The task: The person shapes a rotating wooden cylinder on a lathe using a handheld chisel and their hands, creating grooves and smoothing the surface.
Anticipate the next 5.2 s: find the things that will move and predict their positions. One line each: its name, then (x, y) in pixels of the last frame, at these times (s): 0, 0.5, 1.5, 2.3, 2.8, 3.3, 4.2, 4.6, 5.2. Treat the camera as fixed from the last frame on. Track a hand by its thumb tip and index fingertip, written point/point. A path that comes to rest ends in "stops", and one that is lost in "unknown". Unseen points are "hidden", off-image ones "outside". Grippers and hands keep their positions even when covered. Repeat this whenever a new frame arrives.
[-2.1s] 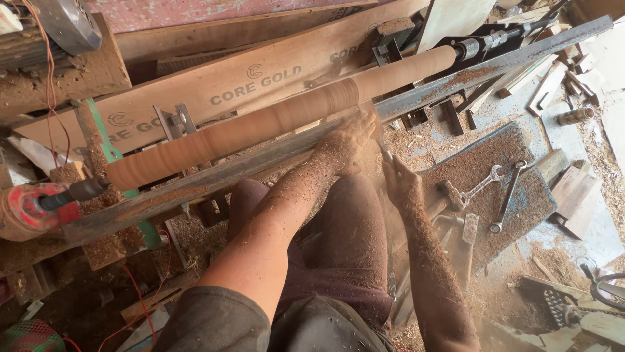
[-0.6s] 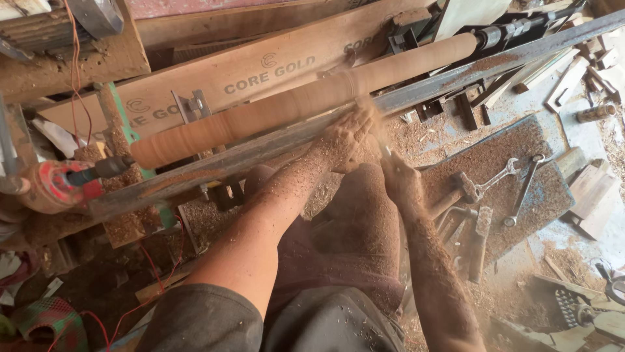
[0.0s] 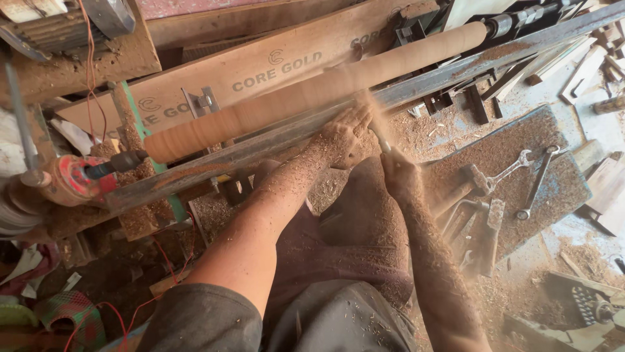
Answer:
flat wood chisel: (384, 144) (377, 144) (367, 144) (361, 145) (355, 148) (347, 153) (328, 163) (323, 166) (321, 172)
left hand: (357, 151)/(370, 112) (354, 155)/(360, 111) (341, 155)/(350, 111) (330, 151)/(341, 113) (326, 160)/(336, 118) (326, 173)/(327, 124) (303, 179)/(309, 135) (297, 184)/(306, 135) (293, 188)/(301, 142)
right hand: (385, 154)/(386, 159) (381, 159)/(378, 142) (376, 161)/(379, 153) (371, 159)/(377, 150) (366, 157)/(370, 148) (350, 173)/(354, 164) (331, 174)/(329, 179) (326, 183)/(326, 185) (321, 183)/(320, 171)

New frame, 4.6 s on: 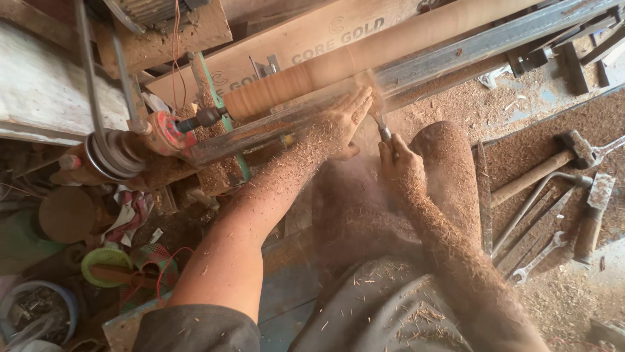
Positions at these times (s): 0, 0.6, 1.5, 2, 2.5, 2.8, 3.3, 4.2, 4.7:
flat wood chisel: (384, 130) (380, 138) (535, 172) (541, 166) (519, 203) (505, 213) (490, 195) (335, 218) (328, 212)
left hand: (354, 148)/(368, 97) (350, 151)/(362, 103) (258, 206)/(242, 194) (417, 23)/(395, 16) (529, 14)/(499, 22) (502, 36)/(474, 50) (363, 73)/(342, 86) (335, 202)/(337, 198) (336, 210)/(320, 206)
right hand: (386, 147)/(384, 150) (378, 150)/(378, 138) (527, 178)/(500, 172) (543, 177)/(507, 186) (516, 211)/(495, 215) (504, 227)/(488, 229) (487, 205)/(480, 216) (332, 242)/(347, 235) (333, 223)/(335, 222)

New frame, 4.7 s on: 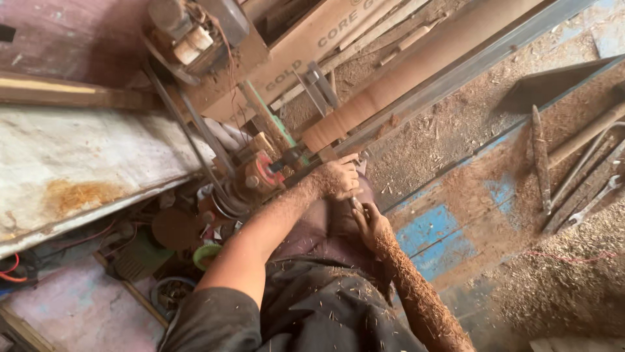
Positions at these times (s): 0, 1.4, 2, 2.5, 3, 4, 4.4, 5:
flat wood chisel: (353, 200) (350, 209) (353, 208) (353, 207) (355, 205) (369, 200) (373, 198) (378, 195)
left hand: (361, 197)/(347, 194) (353, 201)/(344, 200) (355, 197)/(349, 195) (356, 197)/(353, 195) (356, 197)/(356, 194) (375, 193)/(372, 192) (387, 187)/(374, 185) (387, 184)/(374, 184)
right hand: (357, 213)/(361, 208) (352, 221)/(358, 222) (355, 220)/(361, 222) (356, 221)/(363, 224) (358, 220)/(364, 222) (372, 213)/(377, 218) (376, 211)/(379, 215) (380, 209)/(385, 215)

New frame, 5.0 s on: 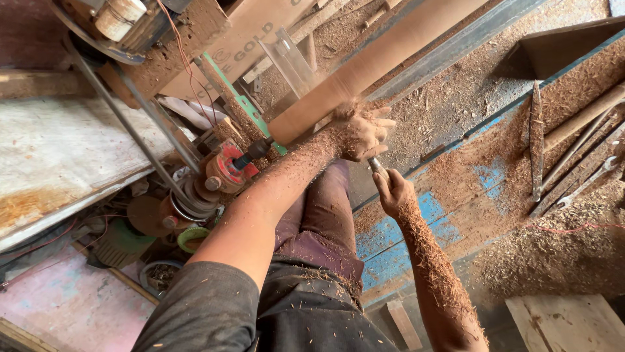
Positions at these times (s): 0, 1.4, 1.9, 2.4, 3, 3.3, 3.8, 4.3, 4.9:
flat wood chisel: (373, 161) (383, 157) (387, 157) (387, 155) (389, 159) (386, 160) (387, 162) (388, 158) (391, 158)
left hand: (382, 148)/(368, 150) (393, 146)/(382, 142) (396, 144)/(381, 141) (395, 138)/(388, 133) (394, 140)/(390, 132) (388, 148)/(388, 133) (401, 148)/(384, 147) (402, 146)/(388, 145) (405, 144)/(397, 136)
right hand: (376, 176)/(382, 182) (388, 170)/(391, 178) (390, 169)/(393, 174) (391, 168)/(395, 174) (393, 170)/(398, 177) (390, 172)/(395, 175) (391, 174)/(396, 177) (392, 171)/(399, 178) (395, 170)/(401, 173)

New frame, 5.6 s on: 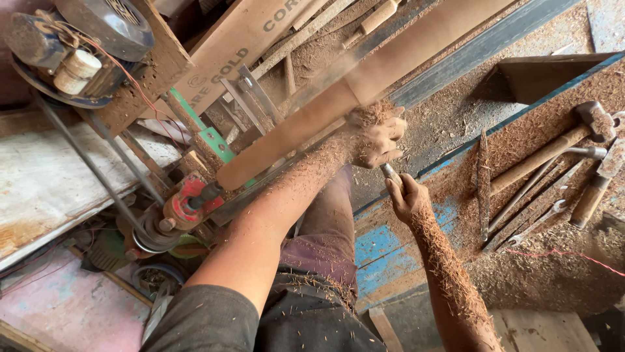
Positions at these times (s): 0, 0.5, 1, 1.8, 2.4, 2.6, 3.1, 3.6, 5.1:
flat wood chisel: (386, 168) (390, 167) (393, 166) (403, 166) (382, 183) (388, 174) (395, 167) (404, 164) (406, 159)
left hand: (388, 150)/(389, 139) (405, 154)/(406, 138) (410, 153)/(418, 131) (414, 160)/(423, 142) (400, 187)/(396, 164) (395, 175)/(369, 156) (393, 153)/(366, 153) (389, 150)/(367, 153) (411, 155)/(395, 151)
right hand: (388, 180)/(394, 184) (394, 178)/(397, 183) (398, 177)/(400, 180) (408, 175)/(405, 186) (387, 190)/(386, 188) (391, 180)/(391, 181) (399, 175)/(400, 181) (408, 172)/(401, 170) (411, 167)/(407, 166)

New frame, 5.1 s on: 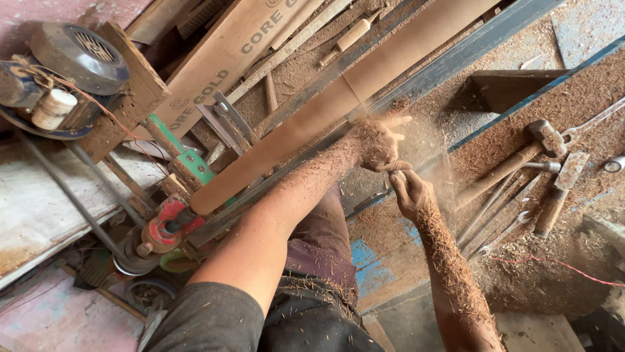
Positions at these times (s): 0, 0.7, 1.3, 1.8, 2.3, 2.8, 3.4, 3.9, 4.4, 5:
flat wood chisel: (391, 166) (395, 163) (399, 161) (407, 161) (418, 156) (421, 155) (433, 149) (433, 158) (421, 173) (432, 165)
left hand: (396, 161)/(379, 157) (407, 163)/(399, 153) (407, 163)/(405, 148) (417, 161)/(419, 144) (420, 159)/(426, 141) (420, 155)/(429, 140) (426, 135)/(448, 128) (427, 144)/(444, 129) (422, 147)/(436, 129) (425, 145)/(433, 131)
right hand: (394, 175)/(391, 174) (399, 174)/(399, 177) (403, 173)/(401, 173) (411, 173)/(409, 172) (419, 166)/(420, 162) (427, 165)/(424, 167) (437, 161)/(433, 163) (437, 166)/(435, 171) (424, 182)/(425, 180) (433, 173)/(434, 174)

